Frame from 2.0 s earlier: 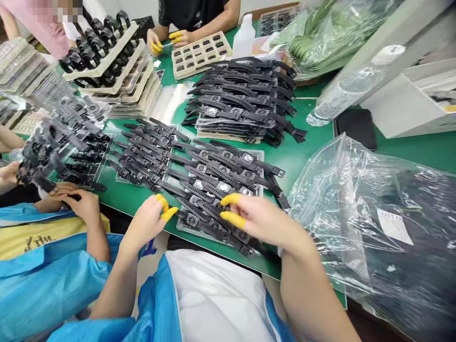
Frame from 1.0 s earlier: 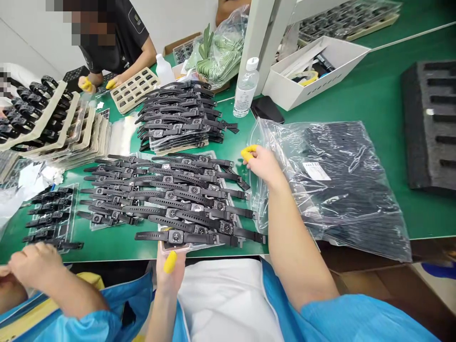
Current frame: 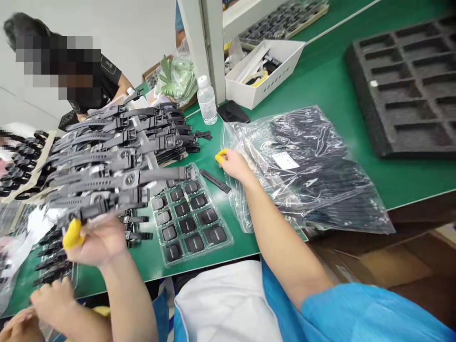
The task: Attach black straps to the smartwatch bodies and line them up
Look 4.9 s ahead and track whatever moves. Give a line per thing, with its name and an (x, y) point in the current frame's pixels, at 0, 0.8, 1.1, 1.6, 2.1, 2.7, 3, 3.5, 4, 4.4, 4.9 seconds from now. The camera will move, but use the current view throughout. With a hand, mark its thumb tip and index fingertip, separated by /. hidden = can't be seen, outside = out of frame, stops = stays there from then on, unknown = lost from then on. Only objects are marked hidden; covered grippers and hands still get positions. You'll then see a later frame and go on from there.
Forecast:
clear tray of strapped watches: (156, 177) (150, 129) (147, 136) stops
black smartwatch body: (191, 186) (191, 186) (191, 186) (186, 182) (182, 177) (171, 197) (171, 196) (176, 197) (165, 198) (139, 194) (176, 196)
black perforated strap: (215, 181) (215, 181) (215, 181) (210, 171) (216, 179) (189, 207) (189, 205) (187, 201) (193, 204) (170, 200) (186, 209)
black buckle strap: hidden hidden hidden hidden (198, 163) hidden hidden hidden hidden (179, 190) (177, 202)
right hand: (219, 160)/(216, 159) (218, 162)/(217, 163) (219, 188)/(221, 182) (215, 174)/(217, 174) (197, 165)/(202, 163) (172, 200)/(179, 204) (173, 196)/(181, 201) (174, 194)/(184, 199) (173, 193)/(181, 200) (179, 191)/(188, 192) (175, 198)/(181, 200)

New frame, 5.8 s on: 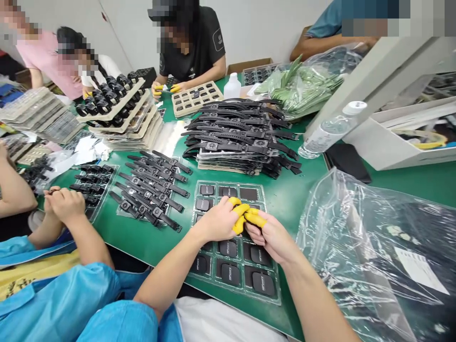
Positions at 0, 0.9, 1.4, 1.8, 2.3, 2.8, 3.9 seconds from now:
clear plastic bag of straps: (388, 261) (388, 261) (388, 261) (388, 261) (388, 261) (404, 274) (407, 274)
left hand: (240, 221)/(249, 208) (232, 182)/(235, 182) (227, 191)/(228, 186) stops
right hand: (243, 213)/(250, 221) (274, 200)/(270, 198) (282, 193)/(289, 184) (289, 192)/(308, 184) (310, 180)/(328, 177) (381, 243)/(371, 235) (387, 306)/(376, 292)

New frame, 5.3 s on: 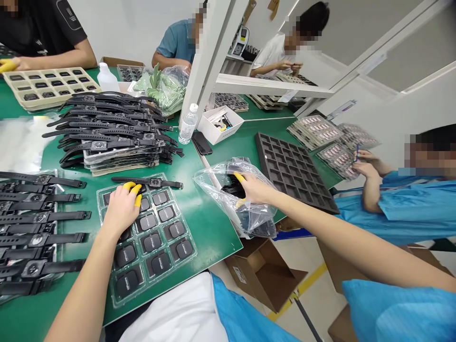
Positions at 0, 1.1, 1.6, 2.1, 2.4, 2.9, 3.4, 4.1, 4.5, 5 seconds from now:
clear plastic bag of straps: (239, 198) (240, 197) (240, 197) (240, 198) (241, 198) (241, 198) (239, 198) (224, 199) (219, 190) (219, 190)
bundle of black straps: (234, 186) (233, 185) (233, 185) (232, 185) (233, 186) (234, 182) (222, 182) (198, 197) (201, 194) (188, 194)
left hand: (139, 195)/(138, 186) (138, 195)/(139, 187) (137, 196)/(139, 187) (137, 196)/(139, 187) (137, 196)/(139, 187) (137, 196)/(138, 187) (137, 196)/(138, 187) (137, 198)/(139, 189) (138, 197)/(140, 190) (140, 201)/(138, 200)
right hand: (235, 205)/(232, 171) (235, 203)/(230, 179) (236, 203)/(228, 173) (238, 204)/(225, 173) (236, 202)/(225, 178) (234, 194)/(227, 178) (218, 188)/(212, 172) (196, 197)/(192, 183) (210, 199)/(205, 192) unknown

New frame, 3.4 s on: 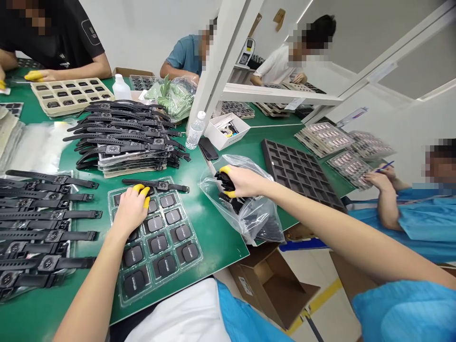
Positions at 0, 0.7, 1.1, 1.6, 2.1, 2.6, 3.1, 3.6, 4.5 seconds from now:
clear plastic bag of straps: (247, 202) (236, 201) (241, 191) stops
bundle of black straps: (229, 186) (207, 201) (209, 198) (204, 196) stops
black smartwatch body: hidden hidden hidden hidden (148, 199) (159, 205) stops
left hand: (146, 198)/(146, 189) (145, 199)/(147, 191) (146, 199)/(149, 192) (148, 202)/(147, 201) (155, 201)/(151, 193) (153, 212)/(163, 197) (151, 214)/(164, 198) (158, 207)/(163, 194) (156, 207)/(163, 200)
right hand: (225, 193)/(219, 176) (203, 200)/(199, 187) (217, 203)/(212, 197) unknown

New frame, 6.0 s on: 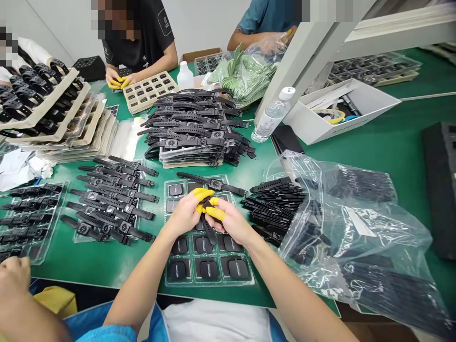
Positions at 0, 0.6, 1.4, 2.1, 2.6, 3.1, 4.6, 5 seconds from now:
black smartwatch body: (205, 201) (207, 200) (206, 198) (196, 185) stops
black smartwatch body: (175, 190) (175, 190) (175, 190) hidden hidden (177, 189) (207, 201) (207, 202)
black perforated strap: (209, 228) (209, 226) (209, 225) (180, 179) (175, 178) stops
black perforated strap: hidden hidden hidden hidden hidden (262, 186) (219, 214) (220, 215)
left hand: (197, 206)/(213, 194) (201, 203)/(214, 190) (201, 204)/(210, 187) (176, 182)/(183, 179) (174, 192)/(175, 186) (173, 194)/(177, 186) (203, 206)/(215, 193) (204, 207)/(213, 194)
right hand: (204, 208)/(208, 211) (209, 202)/(213, 206) (208, 202)/(210, 203) (217, 189)/(216, 186) (256, 198)/(252, 198) (267, 183)/(262, 182) (212, 203)/(214, 207) (212, 203)/(213, 208)

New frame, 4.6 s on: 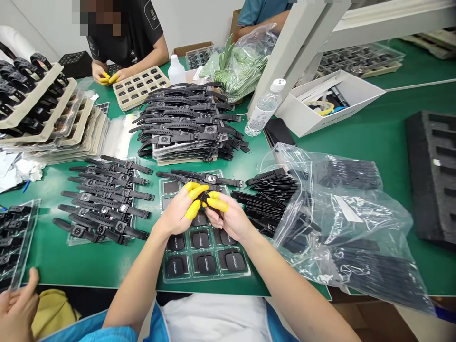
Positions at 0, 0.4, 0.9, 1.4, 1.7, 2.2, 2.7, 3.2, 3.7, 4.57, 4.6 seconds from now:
black smartwatch body: (202, 197) (203, 197) (148, 179) (204, 200) (204, 198) (203, 198) (204, 197) (201, 195) (178, 180) (169, 184) (169, 184)
black perforated strap: (214, 209) (215, 210) (180, 193) (205, 222) (206, 222) (206, 220) (205, 216) (182, 191) (161, 167) (152, 178) (153, 179)
left hand: (198, 202)/(210, 188) (200, 203)/(208, 190) (155, 175)/(155, 177) (197, 203)/(213, 193) (197, 202)/(211, 190) (196, 202)/(211, 189) (201, 203)/(212, 189) (201, 199)/(211, 189) (171, 185)/(174, 179) (160, 177)/(161, 177) (161, 176)/(162, 176)
right hand: (207, 199)/(209, 203) (207, 199)/(209, 204) (205, 202)/(208, 211) (203, 204)/(206, 209) (204, 201)/(206, 205) (204, 202)/(206, 205) (207, 197)/(211, 202) (207, 195)/(210, 199) (213, 196)/(218, 201) (273, 173)/(282, 167) (274, 173)/(281, 168)

